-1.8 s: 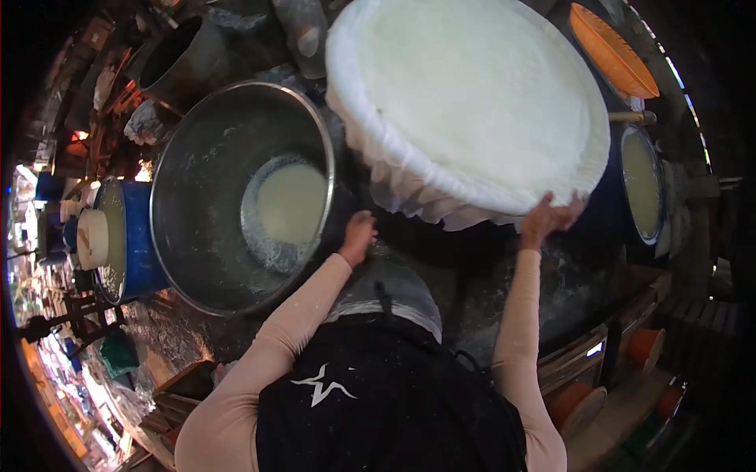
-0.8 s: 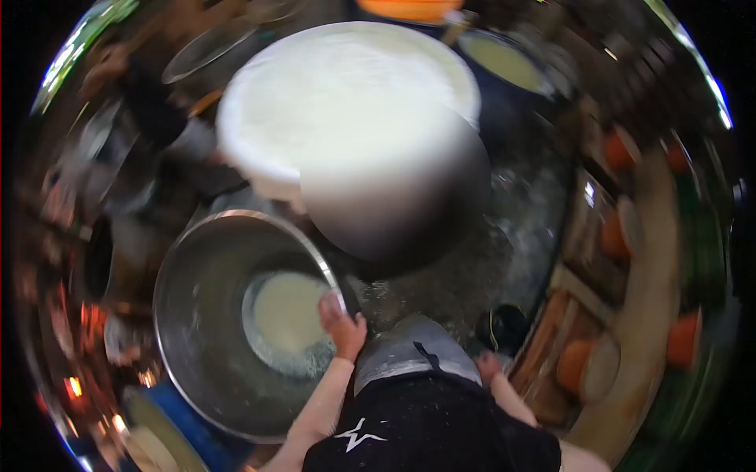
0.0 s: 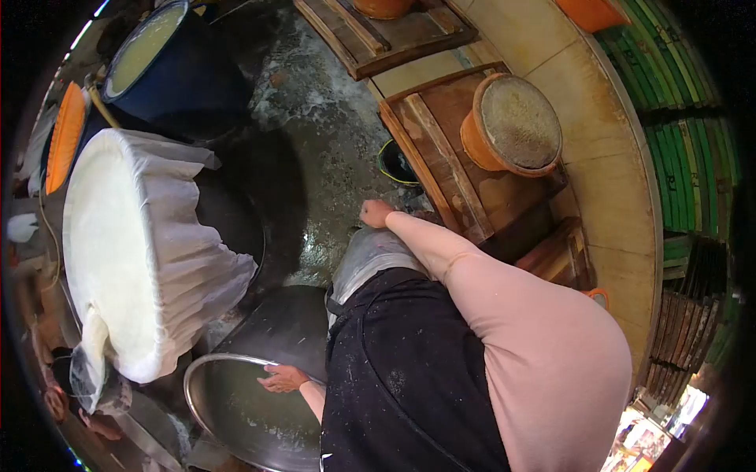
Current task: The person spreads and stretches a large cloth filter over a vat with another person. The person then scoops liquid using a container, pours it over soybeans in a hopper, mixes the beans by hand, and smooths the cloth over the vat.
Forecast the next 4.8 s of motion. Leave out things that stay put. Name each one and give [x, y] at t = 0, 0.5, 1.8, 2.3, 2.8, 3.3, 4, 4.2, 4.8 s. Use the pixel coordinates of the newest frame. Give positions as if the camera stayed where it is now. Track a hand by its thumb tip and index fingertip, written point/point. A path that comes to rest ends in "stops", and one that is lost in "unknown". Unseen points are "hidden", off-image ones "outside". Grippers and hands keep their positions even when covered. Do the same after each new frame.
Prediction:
right hand: [361, 213]/[363, 212] [376, 202]/[378, 201] [357, 204]/[361, 204] [351, 203]/[355, 201] [356, 205]/[361, 200] [362, 199]/[364, 195] stops

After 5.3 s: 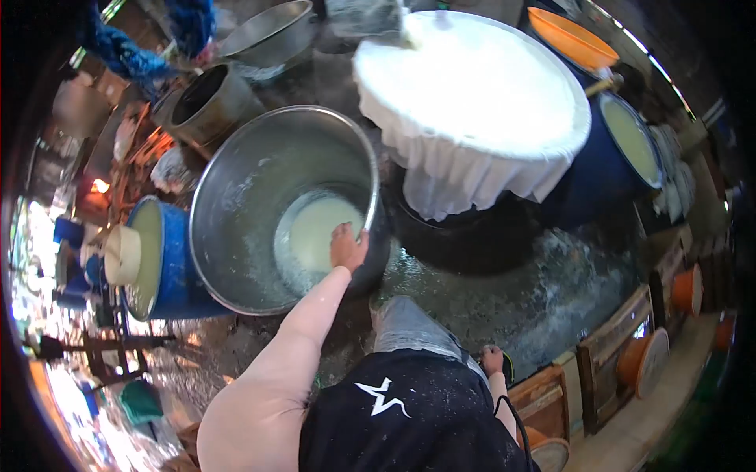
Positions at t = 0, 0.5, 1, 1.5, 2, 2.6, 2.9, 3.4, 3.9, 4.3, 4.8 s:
large white filter cloth: [472, 104] [472, 104] [472, 104] [472, 104] [472, 104] [472, 104] [467, 118] [468, 108] [472, 109] [473, 93] [475, 97]
left hand: [363, 229]/[349, 222] [364, 230]/[349, 221] [366, 229]/[350, 218] [364, 229]/[350, 220] [364, 230]/[350, 221] [394, 262]/[399, 233] [393, 156]/[403, 157] [438, 236]/[428, 232] [418, 271]/[422, 269] [431, 280]/[436, 267] [285, 180]/[294, 167]
right hand: [482, 343]/[481, 344] [485, 342]/[485, 344] [485, 346]/[484, 348] [485, 346]/[483, 348] [482, 345]/[480, 346] [482, 353]/[480, 354] [474, 362]/[476, 366] [476, 334]/[473, 337] [440, 175]/[407, 184] [436, 140]/[415, 154] [482, 198]/[499, 175]

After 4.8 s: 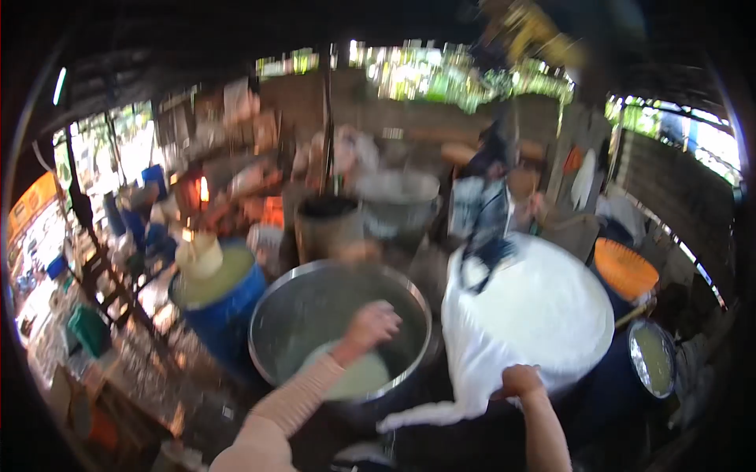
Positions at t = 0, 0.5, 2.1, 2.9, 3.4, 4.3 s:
knotted rope with blue loop: [494, 165] [415, 78] outside outside outside outside
right hand: [491, 383]/[510, 373] [417, 131]/[458, 94] unknown

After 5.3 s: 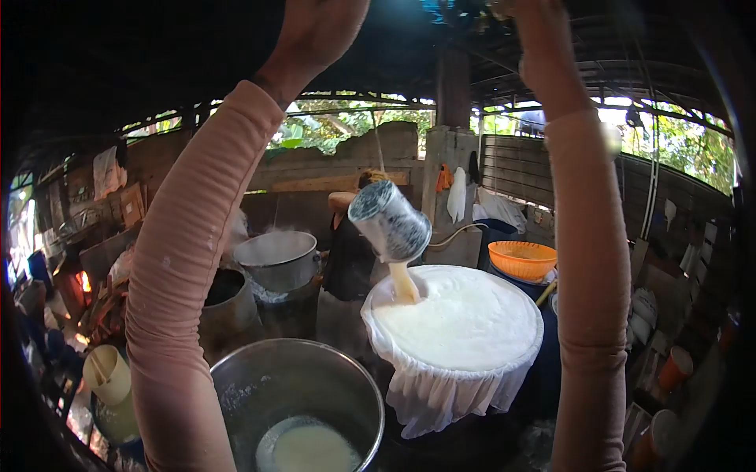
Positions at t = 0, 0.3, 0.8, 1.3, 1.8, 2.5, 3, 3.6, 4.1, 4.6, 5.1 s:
large white filter cloth: [454, 336] [454, 336] [454, 336] [451, 344] [461, 343] [491, 329] [503, 316] [492, 319] [492, 315] [485, 320] [449, 346]
left hand: outside [319, 198]/[323, 183] [357, 453]/[360, 455] [419, 418]/[407, 406] [427, 429]/[421, 428] [489, 425]/[488, 423] [524, 332]/[517, 324] [513, 339]/[502, 332] [516, 337]/[500, 331] [507, 348]/[491, 344] [500, 407]/[493, 405]
right hand: outside [614, 151]/[622, 134] outside outside outside [557, 349]/[557, 347] [535, 321]/[541, 308] [528, 325]/[531, 312] [533, 324]/[535, 311] [526, 329]/[530, 317] [556, 371]/[556, 368]

